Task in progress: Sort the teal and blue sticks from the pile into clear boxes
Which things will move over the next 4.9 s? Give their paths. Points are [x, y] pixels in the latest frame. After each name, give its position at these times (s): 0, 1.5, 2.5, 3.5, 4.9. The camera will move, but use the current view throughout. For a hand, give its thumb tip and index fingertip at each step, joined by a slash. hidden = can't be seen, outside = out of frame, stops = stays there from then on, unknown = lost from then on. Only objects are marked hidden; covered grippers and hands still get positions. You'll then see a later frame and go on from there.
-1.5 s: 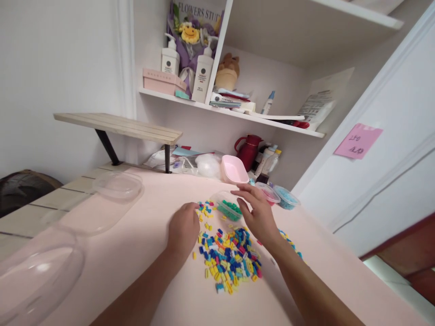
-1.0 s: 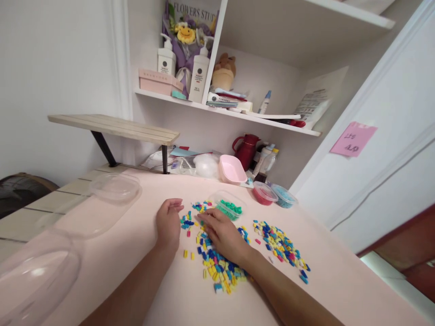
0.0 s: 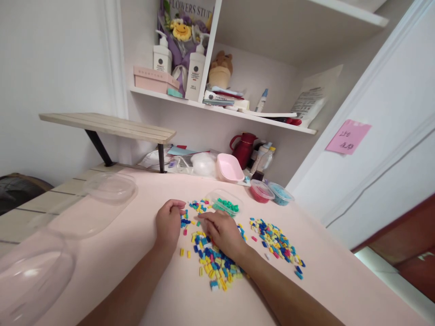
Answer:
left hand: [177, 211]/[184, 206] [180, 209]/[187, 206] [167, 206]/[167, 200] [171, 207]/[173, 201] [176, 208]/[179, 202]
right hand: [207, 222]/[197, 218] [239, 197]/[231, 193] [200, 230]/[188, 220] [196, 231]/[189, 230] [217, 209]/[210, 196]

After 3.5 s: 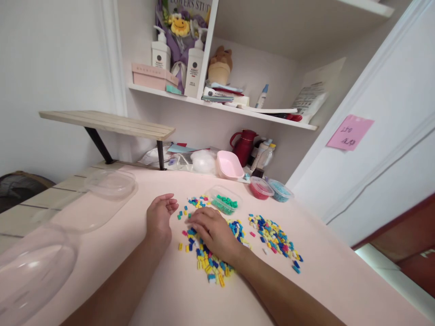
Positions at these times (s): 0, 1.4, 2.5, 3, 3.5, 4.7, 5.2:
left hand: [170, 203]/[171, 197] [175, 204]/[178, 198] [176, 204]/[181, 200] [164, 202]/[165, 196] [168, 203]/[169, 196] [174, 202]/[177, 197] [174, 201]/[177, 197]
right hand: [194, 226]/[188, 225] [215, 204]/[208, 192] [230, 196]/[223, 186] [185, 239]/[179, 216] [189, 227]/[186, 220] [186, 236]/[179, 226] [215, 203]/[210, 184]

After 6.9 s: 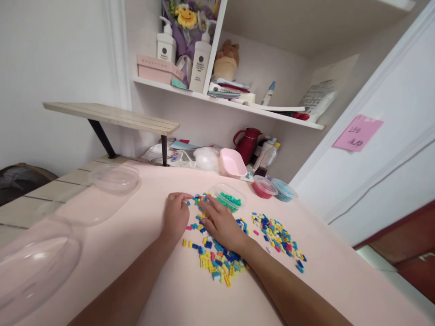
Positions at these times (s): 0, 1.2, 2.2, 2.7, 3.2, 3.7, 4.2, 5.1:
left hand: [184, 205]/[193, 199] [178, 203]/[186, 196] [185, 211]/[199, 213] [183, 206]/[194, 206] [187, 206]/[195, 207] [191, 205]/[196, 206] [187, 202]/[191, 200] [187, 205]/[192, 202]
right hand: [204, 220]/[199, 203] [206, 215]/[201, 220] [216, 214]/[208, 214] [204, 206]/[199, 201] [208, 210]/[204, 208] [238, 185]/[235, 187] [224, 189]/[215, 187] [209, 208]/[201, 207]

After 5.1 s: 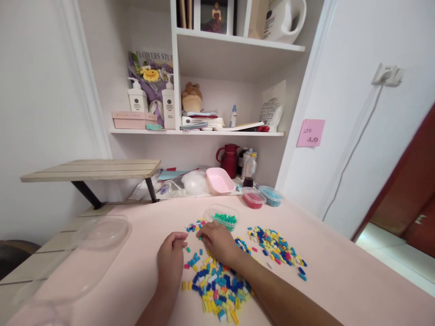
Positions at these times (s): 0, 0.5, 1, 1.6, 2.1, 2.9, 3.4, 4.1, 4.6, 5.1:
small pile of multicolored sticks: [275, 247] [275, 247] [275, 247] [275, 247] [275, 247] [275, 247] [275, 246] [275, 244] [256, 250] hidden
left hand: [181, 243]/[187, 238] [181, 243]/[186, 238] [178, 244]/[182, 237] [174, 244]/[177, 236] [173, 243]/[176, 236] [174, 242]/[177, 235] [179, 241]/[187, 236] [180, 239]/[189, 236] [183, 241]/[194, 241] [184, 242]/[195, 240]
right hand: [205, 239]/[198, 239] [205, 236]/[199, 237] [229, 207]/[224, 203] [191, 250]/[186, 250] [198, 243]/[197, 243] [232, 203]/[225, 201] [233, 190]/[225, 188] [294, 262]/[288, 231] [248, 243]/[241, 230] [230, 267]/[223, 238]

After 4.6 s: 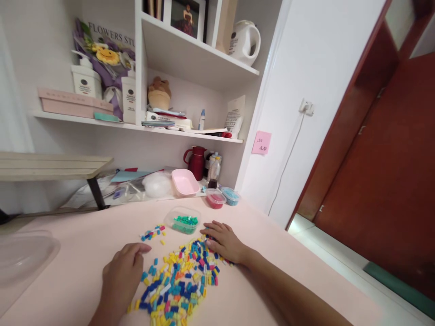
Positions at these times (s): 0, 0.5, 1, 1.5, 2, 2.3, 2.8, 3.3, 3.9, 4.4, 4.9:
large pile of multicolored sticks: [179, 279] [172, 291] [171, 291] [173, 290] [158, 291] [153, 295] [148, 293] [151, 270] [154, 270] [153, 272] [156, 263]
left hand: [134, 254]/[148, 251] [136, 255]/[149, 250] [134, 252]/[148, 248] [136, 252]/[149, 248] [133, 252]/[147, 249] [132, 252]/[146, 248] [123, 246]/[127, 240] [122, 245]/[126, 240] [97, 251]/[100, 240] [146, 241]/[149, 234] [112, 248]/[117, 241]
right hand: [206, 245]/[201, 233] [185, 274]/[181, 244] [196, 265]/[187, 240] outside/[231, 266] [173, 301]/[171, 253] [164, 272]/[157, 248] outside/[151, 315] outside [190, 240]/[184, 244] [167, 281]/[165, 245] outside

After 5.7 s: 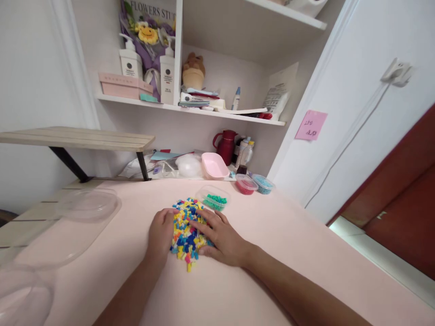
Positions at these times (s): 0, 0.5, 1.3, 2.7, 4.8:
left hand: [173, 214]/[177, 213] [162, 207]/[166, 206] [160, 211]/[163, 209] [160, 213]/[161, 214] [176, 212]/[177, 207]
right hand: [197, 257]/[190, 223] [192, 283]/[183, 269] [232, 210]/[223, 201] unknown

